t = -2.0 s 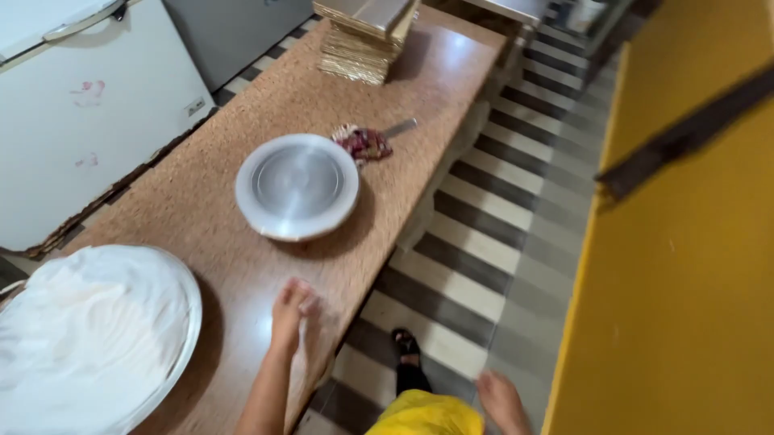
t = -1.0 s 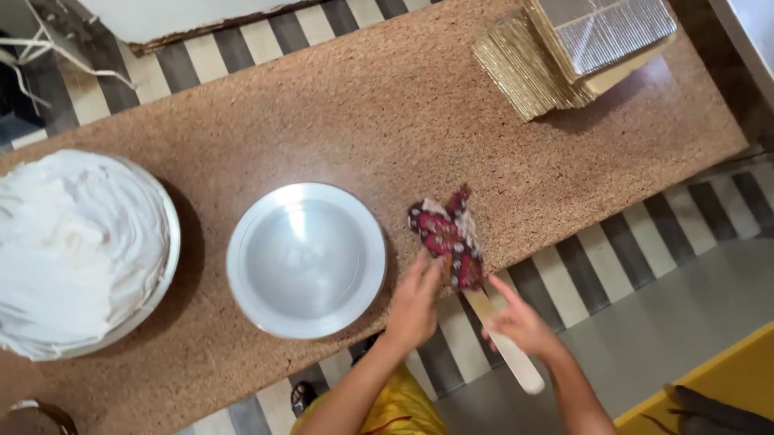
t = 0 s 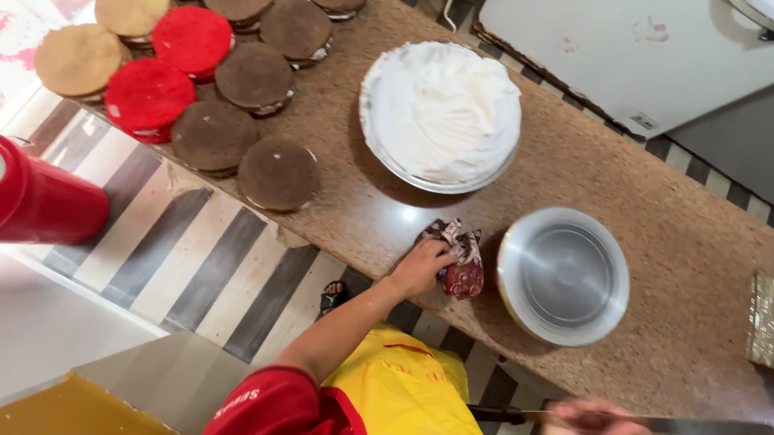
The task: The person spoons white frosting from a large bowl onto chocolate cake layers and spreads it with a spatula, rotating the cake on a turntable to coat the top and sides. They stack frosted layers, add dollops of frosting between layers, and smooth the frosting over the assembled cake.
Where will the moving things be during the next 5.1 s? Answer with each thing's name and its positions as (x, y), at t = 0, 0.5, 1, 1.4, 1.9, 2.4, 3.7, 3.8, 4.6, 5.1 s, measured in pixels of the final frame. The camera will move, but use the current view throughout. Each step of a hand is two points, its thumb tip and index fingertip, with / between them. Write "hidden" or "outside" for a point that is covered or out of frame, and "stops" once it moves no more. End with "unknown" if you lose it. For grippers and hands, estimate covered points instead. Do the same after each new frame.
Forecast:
silver cake turntable: (564, 275) (564, 275) (564, 275) (564, 275) (553, 268) (542, 266) (535, 278) (537, 278) (542, 284) (541, 283)
long black-handled icing spatula: (475, 332) (368, 253) (322, 207) (430, 288) (605, 358) (621, 383) (651, 398) (662, 405) (611, 431) (589, 394)
maroon patterned cloth: (457, 260) (442, 253) stops
round chocolate layer cake: (278, 174) (278, 174) (286, 166) (400, 234) (586, 275) (575, 273) (553, 280) stops
left hand: (432, 273)/(452, 254) (274, 283)/(266, 265) (245, 323)/(241, 315) (316, 267)/(314, 258) (522, 302)/(525, 251) (532, 307)/(522, 242) (480, 261)/(486, 258) (481, 261)/(487, 258) (480, 277)/(490, 276) (482, 276)/(487, 270)

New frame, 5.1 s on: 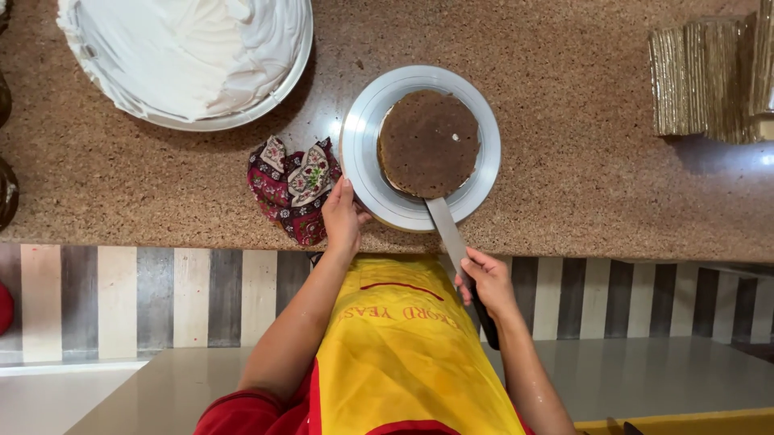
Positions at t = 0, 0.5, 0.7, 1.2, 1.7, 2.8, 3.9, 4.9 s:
silver cake turntable: (420, 149) (412, 154) (412, 163) (416, 147) (400, 130) stops
long black-handled icing spatula: (460, 255) (480, 288) (477, 296) (463, 286) (358, 211) (280, 147) (295, 54) (374, 243)
maroon patterned cloth: (293, 185) (293, 185) (293, 185) (293, 185) (287, 205) (194, 198) (160, 217) (283, 174)
round chocolate layer cake: (428, 144) (414, 152) (415, 163) (421, 147) (404, 121) stops
left hand: (346, 180)/(354, 169) (356, 240)/(357, 241) (346, 260)/(352, 261) (340, 197)/(347, 194) (263, 198)/(269, 201) (204, 162)/(229, 163) (188, 197)/(182, 191) (299, 158)/(300, 161)
right hand: (466, 264)/(459, 250) (495, 298)/(490, 287) (488, 305)/(479, 292) (484, 296)/(476, 284) (351, 257)/(361, 242) (300, 201)/(305, 181) (303, 140)/(321, 122) (389, 265)/(391, 251)

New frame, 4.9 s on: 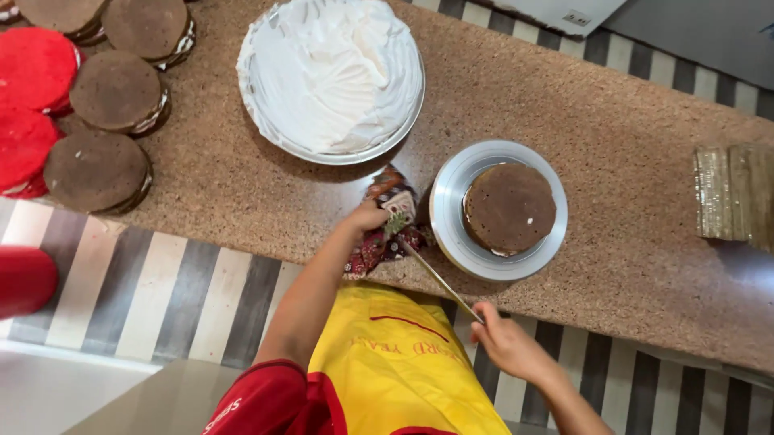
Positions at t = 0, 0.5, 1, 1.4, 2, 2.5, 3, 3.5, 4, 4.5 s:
long black-handled icing spatula: (460, 302) (452, 176) (399, 225) (505, 266) (479, 203) (406, 202) (571, 253) (440, 190) (451, 239) (569, 312)
large metal bowl of white frosting: (331, 79) (333, 95) (350, 108) (335, 106) stops
left hand: (386, 213)/(385, 216) (313, 183)/(307, 161) (358, 219)/(348, 188) (402, 242)/(411, 219) (354, 206)/(346, 187) (334, 209)/(320, 183) (343, 219)/(341, 195) (326, 207)/(315, 186) (397, 219)/(396, 199) (452, 231)/(451, 224)
right hand: (473, 326)/(473, 313) (438, 181)/(419, 156) (399, 224)/(392, 209) (506, 285)/(503, 265) (492, 227)/(473, 197) (407, 198)/(396, 189) (543, 283)/(566, 260) (448, 208)/(431, 183) (465, 249)/(457, 233) (548, 336)/(564, 320)

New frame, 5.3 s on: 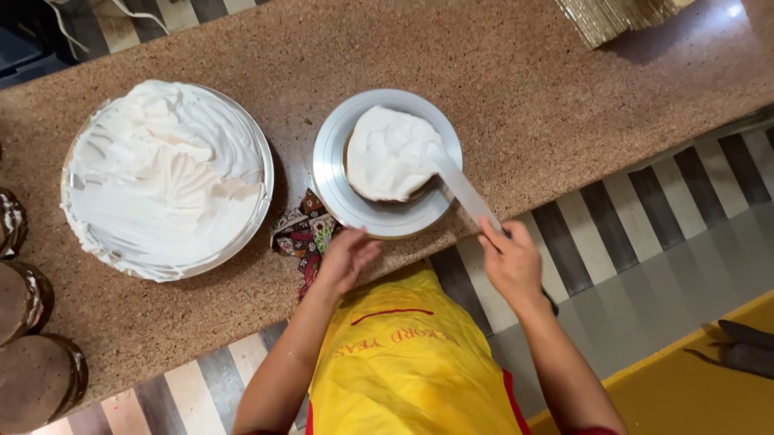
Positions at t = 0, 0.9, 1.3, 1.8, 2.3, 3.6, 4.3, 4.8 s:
silver cake turntable: (387, 163) (391, 163) (386, 169) (390, 166) (396, 160) (356, 172) stops
long black-handled icing spatula: (486, 219) (462, 220) (476, 221) (452, 224) (450, 216) (324, 238) (309, 206) (382, 93)
round chocolate layer cake: (392, 155) (394, 155) (389, 162) (394, 156) (399, 151) (363, 159) (363, 159) (372, 166)
left hand: (353, 223)/(358, 225) (356, 226)/(366, 224) (290, 199)/(313, 203) (357, 251)/(362, 263) (408, 284)/(403, 295) (280, 247)/(260, 225) (302, 237)/(285, 214) (380, 216)/(383, 202)
right hand: (480, 240)/(478, 220) (471, 245)/(469, 224) (468, 243)/(464, 224) (453, 243)/(451, 223) (451, 238)/(450, 217) (323, 236)/(313, 228) (306, 203)/(305, 202) (375, 120)/(368, 115)

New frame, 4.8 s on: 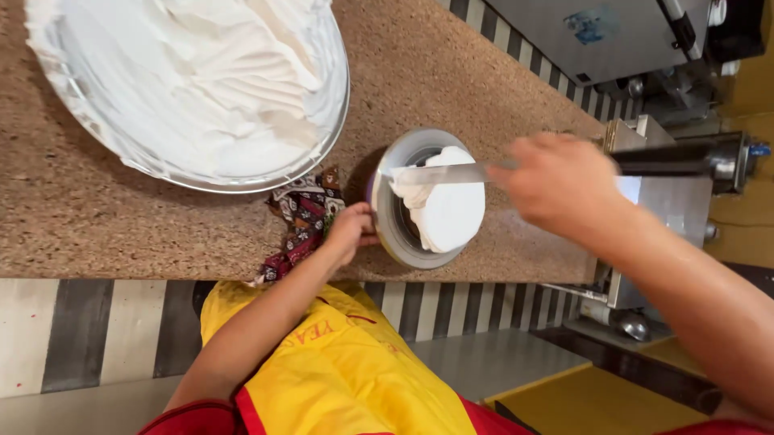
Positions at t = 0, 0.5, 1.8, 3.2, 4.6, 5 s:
silver cake turntable: (423, 198) (428, 197) (423, 191) (414, 194) (387, 186) (387, 186)
long black-handled icing spatula: (532, 169) (530, 204) (516, 185) (500, 222) (398, 159) (303, 177)
round chocolate layer cake: (445, 199) (448, 200) (437, 192) (426, 197) (376, 192) (376, 192)
left hand: (370, 224)/(378, 213) (377, 219)/(386, 205) (393, 240)/(383, 219) (377, 212)/(375, 186) (333, 216)/(325, 186) (266, 187)/(242, 165)
right hand: (513, 183)/(496, 169) (502, 216)/(497, 207) (498, 199)/(486, 183) (492, 237)/(472, 215) (393, 163)/(374, 149) (303, 172)/(291, 169)

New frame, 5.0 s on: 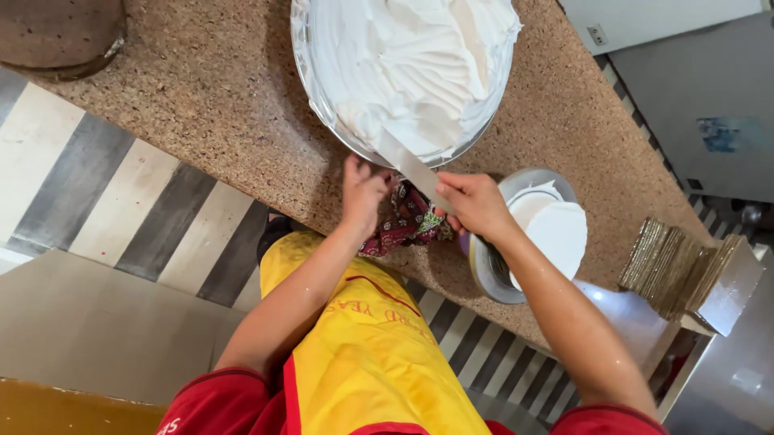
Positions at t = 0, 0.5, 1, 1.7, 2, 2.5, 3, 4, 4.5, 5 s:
silver cake turntable: (522, 234) (529, 247) (521, 245) (519, 241) (519, 241) (517, 241) (511, 240) (509, 245) stops
long black-handled icing spatula: (435, 191) (659, 291) (621, 294) (609, 311) (630, 282) (619, 301) (617, 298) (612, 310) (458, 227) (408, 250)
round chocolate layer cake: (548, 240) (552, 257) (545, 256) (543, 254) (542, 253) (540, 253) (535, 255) (533, 259) (523, 253) (523, 253)
left hand: (393, 183)/(380, 155) (465, 245)/(471, 243) (467, 261)/(475, 252) (473, 234)/(473, 212) (472, 259)/(479, 246) (472, 236)/(476, 222) (455, 260)/(459, 254) (446, 268)/(461, 258) (354, 190)/(361, 162) (364, 190)/(371, 165)
right hand: (440, 188)/(427, 179) (638, 289)/(623, 271) (598, 295)/(585, 276) (590, 312)/(581, 290) (602, 280)/(608, 279) (589, 296)/(586, 285) (577, 292)/(588, 289) (574, 302)/(585, 301) (467, 261)/(467, 234) (410, 262)/(405, 248)

